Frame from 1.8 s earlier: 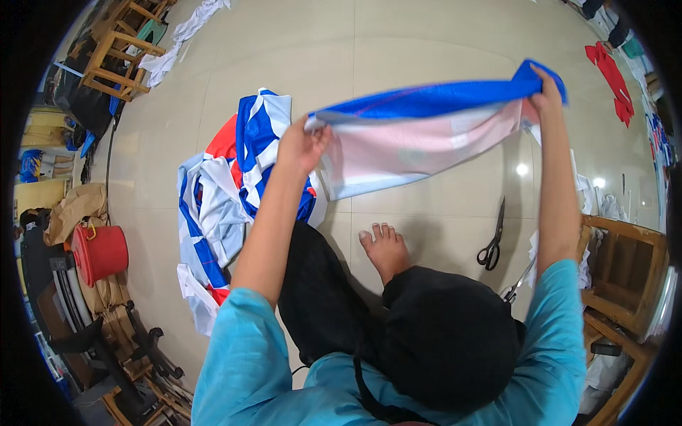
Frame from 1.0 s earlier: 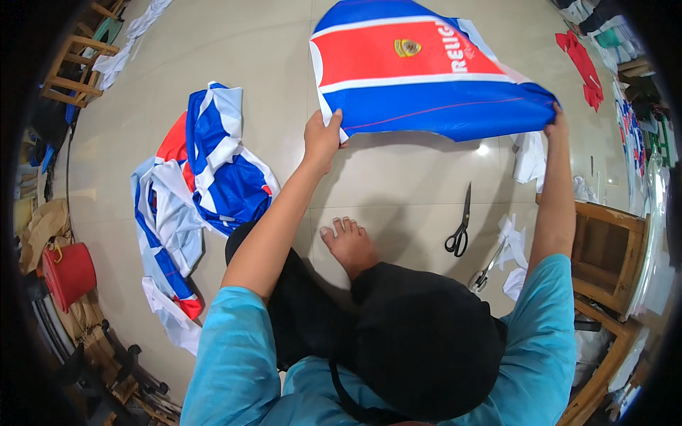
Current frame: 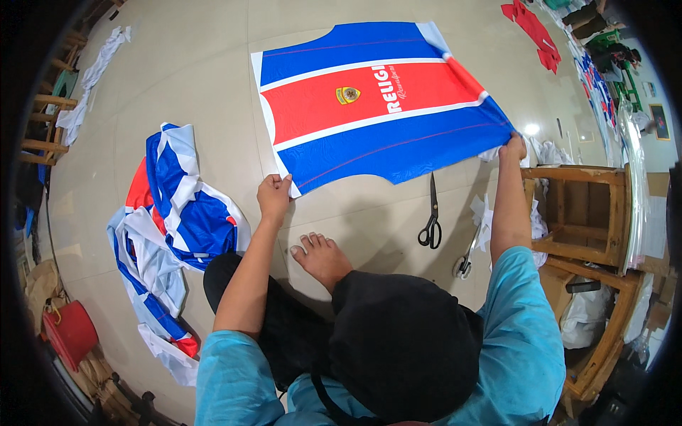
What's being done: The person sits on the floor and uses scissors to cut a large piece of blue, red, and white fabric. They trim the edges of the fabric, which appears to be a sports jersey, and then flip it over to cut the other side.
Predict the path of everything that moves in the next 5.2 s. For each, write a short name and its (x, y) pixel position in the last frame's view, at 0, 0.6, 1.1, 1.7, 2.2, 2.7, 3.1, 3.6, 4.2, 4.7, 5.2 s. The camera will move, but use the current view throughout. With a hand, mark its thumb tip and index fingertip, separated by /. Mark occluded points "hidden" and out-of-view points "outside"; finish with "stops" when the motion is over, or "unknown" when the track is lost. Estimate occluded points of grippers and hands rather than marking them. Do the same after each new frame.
black tailor scissors: (434, 216) (434, 214) (434, 219) (410, 237) (334, 238) (321, 235) (317, 232) (318, 234) (319, 233) (314, 225) (310, 218)
left hand: (289, 175)/(287, 180) (291, 183)/(286, 190) (291, 188)/(290, 193) (292, 191)/(294, 198) (295, 195)/(295, 203) (297, 199)/(297, 209) stops
right hand: (510, 129)/(514, 133) (432, 228)/(440, 223) (415, 234)/(432, 225) (405, 253)/(405, 250) (337, 250)/(346, 261) (321, 247)/(331, 257) (315, 244)/(330, 253) (317, 245)/(330, 255) (320, 247)/(333, 254) (317, 240)/(328, 250) (311, 231)/(323, 242)

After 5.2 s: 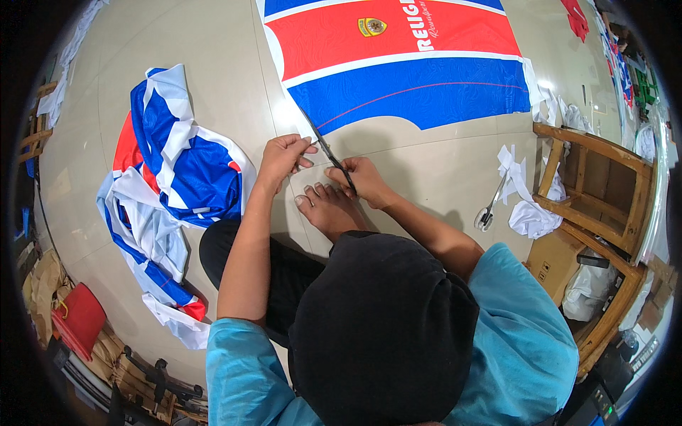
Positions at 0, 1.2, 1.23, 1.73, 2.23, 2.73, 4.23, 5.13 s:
black tailor scissors: (332, 159) (331, 158) (331, 159) (325, 145) (326, 145) (324, 139) (313, 122) (315, 124)
right hand: (329, 172)/(342, 185) (329, 172)/(340, 182) (327, 170)/(339, 180) (322, 159)/(333, 167) (323, 161)/(334, 168) (318, 154)/(333, 161) (310, 138)/(324, 145) (313, 141)/(330, 149)

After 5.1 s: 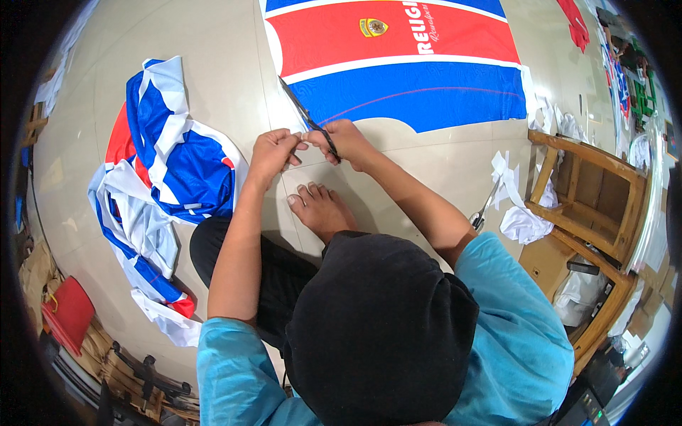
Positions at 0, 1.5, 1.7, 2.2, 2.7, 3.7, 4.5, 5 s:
blue, red and white jersey panel: (396, 30) (416, 79) stops
black tailor scissors: (311, 122) (413, 185) (374, 210) (362, 213) (357, 206) (350, 196) stops
left hand: (295, 134)/(299, 141) (335, 174)/(324, 180) (332, 173)/(323, 179) (331, 161)/(327, 169) (335, 156)/(335, 163) stops
right hand: (308, 140)/(325, 148) (403, 199)/(407, 206) (371, 223)/(376, 233) (362, 227)/(364, 240) (354, 217)/(356, 232) (346, 207)/(348, 220) (339, 202)/(339, 218) (339, 203)/(340, 218)

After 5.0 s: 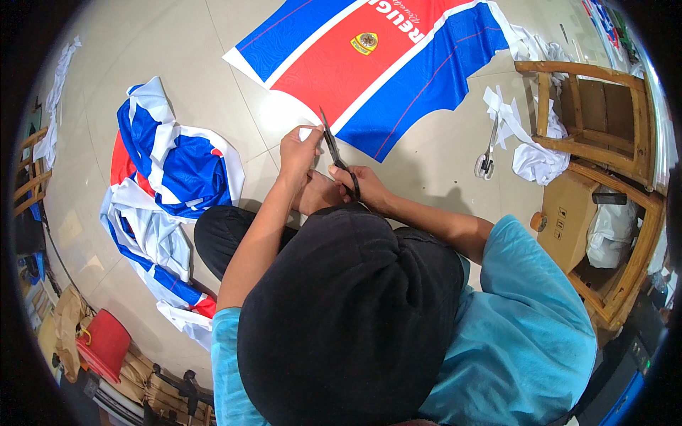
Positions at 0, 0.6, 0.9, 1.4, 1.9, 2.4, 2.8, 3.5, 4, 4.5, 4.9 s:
black tailor scissors: (338, 159) (337, 160) (338, 160) (340, 160) (343, 162) (349, 159) (350, 156) (350, 147) (348, 142) stops
right hand: (331, 169)/(338, 186) (330, 171)/(339, 188) (332, 172)/(342, 188) (336, 173)/(346, 187) (340, 176)/(349, 185) (348, 175)/(358, 182) (353, 173)/(363, 178) (348, 161)/(363, 168) (346, 158)/(361, 163) stops

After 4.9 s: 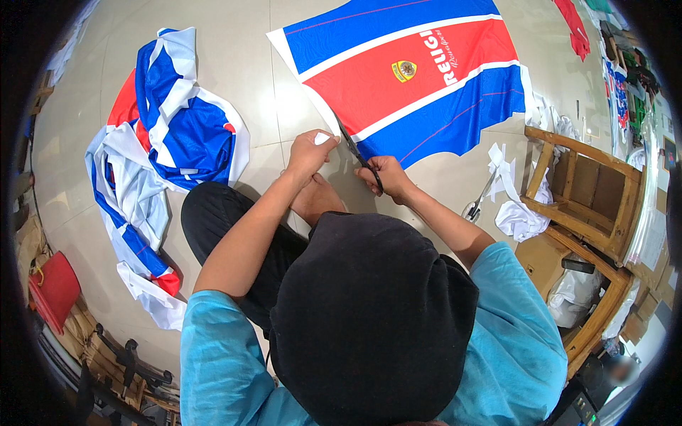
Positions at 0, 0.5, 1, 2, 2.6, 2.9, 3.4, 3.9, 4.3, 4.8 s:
black tailor scissors: (359, 155) (360, 156) (356, 142) (357, 137) (357, 130) (355, 126) (356, 125) (357, 123) (360, 121) (358, 115)
right hand: (355, 172)/(366, 178) (358, 171)/(369, 177) (355, 156)/(364, 163) (359, 156)/(372, 160) (358, 148)/(373, 152) (358, 142)/(369, 147) (359, 142)/(371, 146) (361, 141)/(376, 144) (364, 138)/(380, 140) (362, 131)/(378, 132)

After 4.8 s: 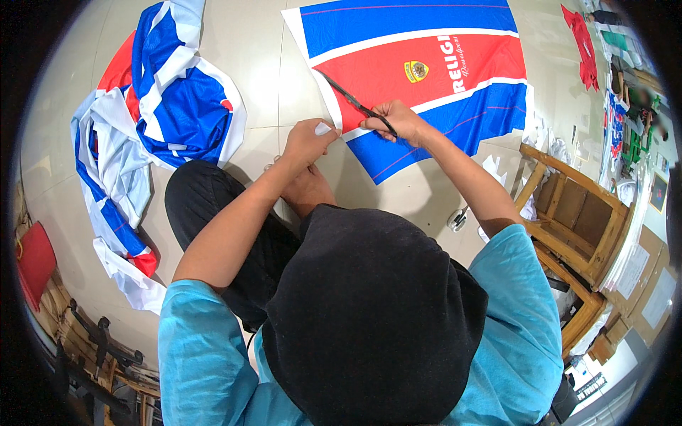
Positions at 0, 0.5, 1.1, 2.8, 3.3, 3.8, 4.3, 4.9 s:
black tailor scissors: (361, 108) (362, 105) (363, 97) (355, 108) (325, 124) (319, 113) stops
left hand: (339, 131)/(332, 135) (339, 131)/(331, 135) (339, 132)/(331, 135) (286, 81)/(290, 81) (285, 62)/(283, 65) (305, 78)/(295, 80) stops
right hand: (363, 125)/(379, 128) (366, 124)/(382, 126) (371, 117)/(388, 117) (355, 125)/(368, 133) (321, 141)/(327, 151) (309, 127)/(317, 138) stops

